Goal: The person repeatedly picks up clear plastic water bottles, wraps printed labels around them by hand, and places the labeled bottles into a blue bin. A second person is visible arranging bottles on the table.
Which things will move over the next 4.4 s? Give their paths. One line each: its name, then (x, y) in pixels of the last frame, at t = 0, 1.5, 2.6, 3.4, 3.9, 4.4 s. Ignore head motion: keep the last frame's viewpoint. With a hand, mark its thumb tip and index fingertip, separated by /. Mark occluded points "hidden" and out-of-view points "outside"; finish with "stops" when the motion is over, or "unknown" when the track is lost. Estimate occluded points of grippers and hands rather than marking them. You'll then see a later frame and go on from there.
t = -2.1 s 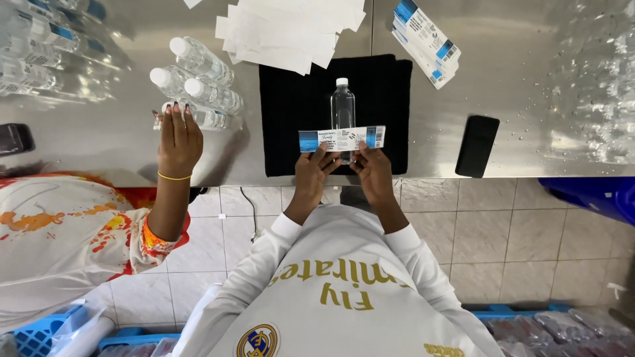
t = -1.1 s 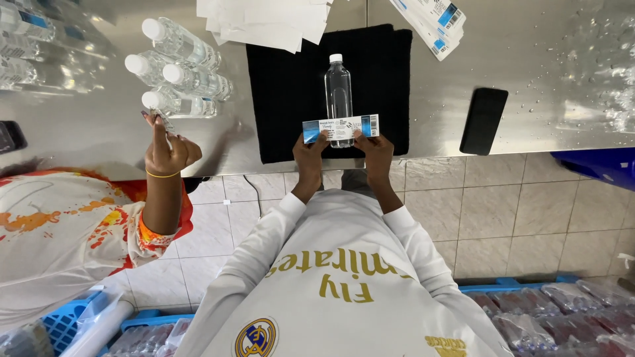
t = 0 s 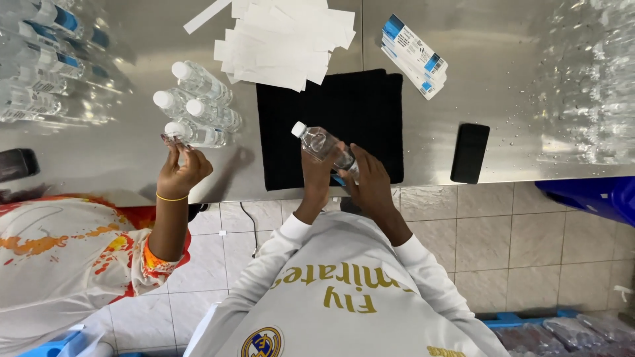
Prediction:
clear water bottle with white cap: (325, 147) (238, 170) hidden hidden (203, 147) (203, 147)
clear water bottle with white cap: hidden hidden outside (497, 138) (314, 131) (292, 132)
left hand: (343, 142)/(322, 134) (261, 169)/(234, 157) (291, 136)/(288, 133) (474, 161)/(476, 119) (326, 129)/(289, 118) (302, 140)/(261, 119)
right hand: (342, 171)/(353, 148) (236, 182)/(230, 153) outside (487, 142)/(513, 120) (621, 130)/outside (447, 130)/(472, 113)

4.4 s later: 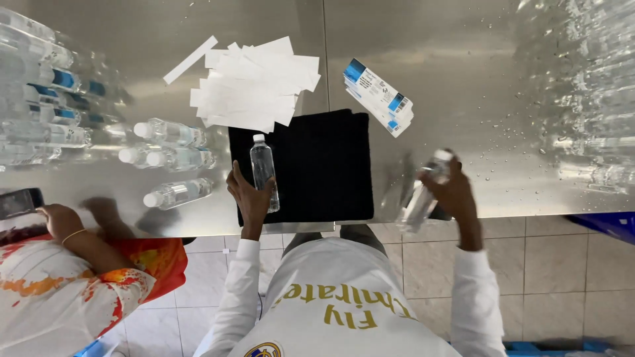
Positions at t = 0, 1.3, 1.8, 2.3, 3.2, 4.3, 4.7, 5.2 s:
clear water bottle with white cap: (264, 175) (239, 178) stops
clear water bottle with white cap: (425, 191) (324, 155) stops
blue and white printed label: (377, 91) (377, 91) (360, 113) (326, 182) (290, 191) (324, 188) (383, 143) (319, 168)
left hand: (275, 180)/(235, 162) (336, 170)/(315, 142) (326, 163)/(311, 144) (313, 176)/(314, 168) (281, 172)/(275, 155) (292, 160)/(309, 157) (237, 87)/(208, 86) (266, 175)/(301, 163)
right hand: (415, 173)/(442, 153) (374, 128)/(381, 110) (388, 130)/(385, 124) (332, 191)/(337, 174) (328, 220)/(327, 213) (340, 179)/(336, 175) (410, 154)/(408, 146) (313, 204)/(307, 194)

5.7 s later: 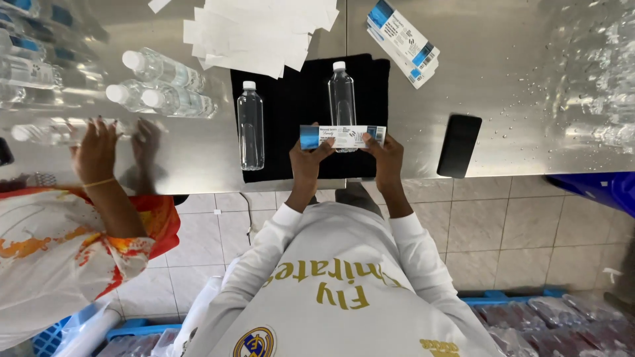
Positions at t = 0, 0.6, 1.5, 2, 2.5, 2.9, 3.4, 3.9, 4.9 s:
clear water bottle with white cap: (342, 107) (342, 107) (328, 128) (323, 137) (313, 152) (211, 183) (158, 164) (158, 172) (158, 172)
blue and white printed label: (342, 138) (343, 133) (348, 153) (338, 165) (296, 158) (232, 160) (177, 162) (182, 164) (182, 164)
blue and white printed label: hidden hidden hidden (398, 40) (398, 40) (398, 40) (400, 36) (348, 118) (337, 178)
left hand: (334, 141)/(320, 128) (330, 135)/(325, 139) (330, 132)/(317, 121) (348, 141)/(323, 119) (313, 174)/(290, 146) (257, 182)/(225, 158) (200, 152)/(168, 160) (297, 148)/(285, 130) (337, 161)/(336, 151)
right hand: (361, 134)/(365, 133) (360, 128)/(364, 127) (344, 168)/(375, 132) (322, 180)/(341, 139) (304, 167)/(316, 135) (270, 150)/(272, 120) (405, 65)/(405, 53) (379, 123)/(380, 118) (335, 161)/(338, 147)

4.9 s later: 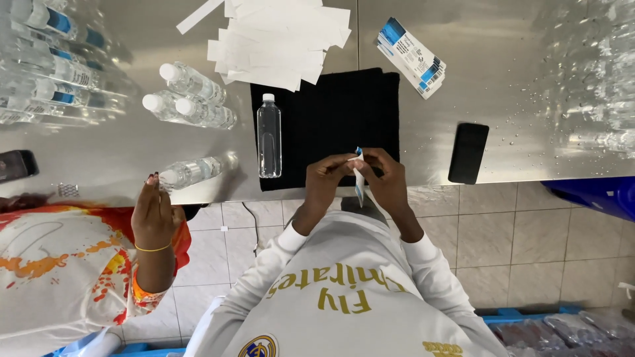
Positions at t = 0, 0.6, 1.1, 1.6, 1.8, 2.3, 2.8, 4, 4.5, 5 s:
clear water bottle with white cap: (269, 137) (269, 137) (269, 137) (269, 137) (269, 137) (269, 137) (267, 132) (299, 131) stops
blue and white printed label: (358, 176) (338, 152) (347, 150) (348, 163) (367, 109) (332, 118) (252, 150) (302, 154) (307, 155) (304, 150)
white label backing strip: hidden hidden hidden (341, 141) (312, 96) hidden hidden hidden hidden hidden
left hand: (356, 161)/(355, 151) (303, 132)/(304, 127) (336, 147)/(335, 132) (329, 127)/(339, 124) (289, 82)/(299, 76) (324, 142)/(315, 113) (235, 156)/(228, 150) (288, 153)/(284, 161) (293, 154)/(290, 160) (297, 150)/(293, 158)
right hand: (355, 160)/(358, 148) (371, 180)/(365, 176) (367, 147)/(364, 140) (352, 141)/(351, 136) (396, 124)/(397, 119) (337, 121)/(339, 112) (269, 128)/(290, 104) (315, 151)/(320, 152) (317, 156)/(323, 151) (308, 158)/(329, 134)

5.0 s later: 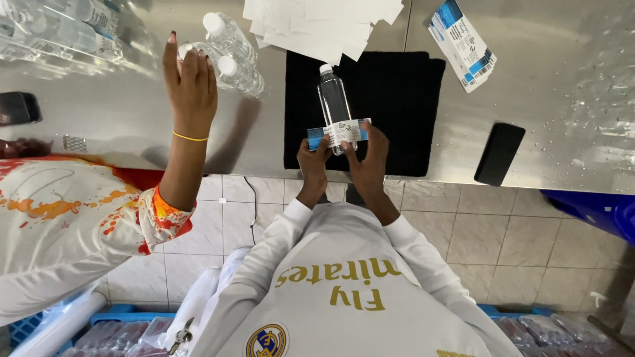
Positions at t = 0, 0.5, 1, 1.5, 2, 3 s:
clear water bottle with white cap: (336, 109) (331, 107) (357, 131) (234, 134) hidden hidden
blue and white printed label: (339, 133) (323, 132) (329, 137) (247, 131) hidden hidden
left hand: (328, 132)/(322, 140) (321, 130)/(314, 135) (336, 157)/(316, 129) (332, 158)/(317, 132) unknown
right hand: (342, 142)/(367, 120) (325, 118)/(334, 114) (320, 152)/(332, 120) (364, 140)/(373, 111) outside outside

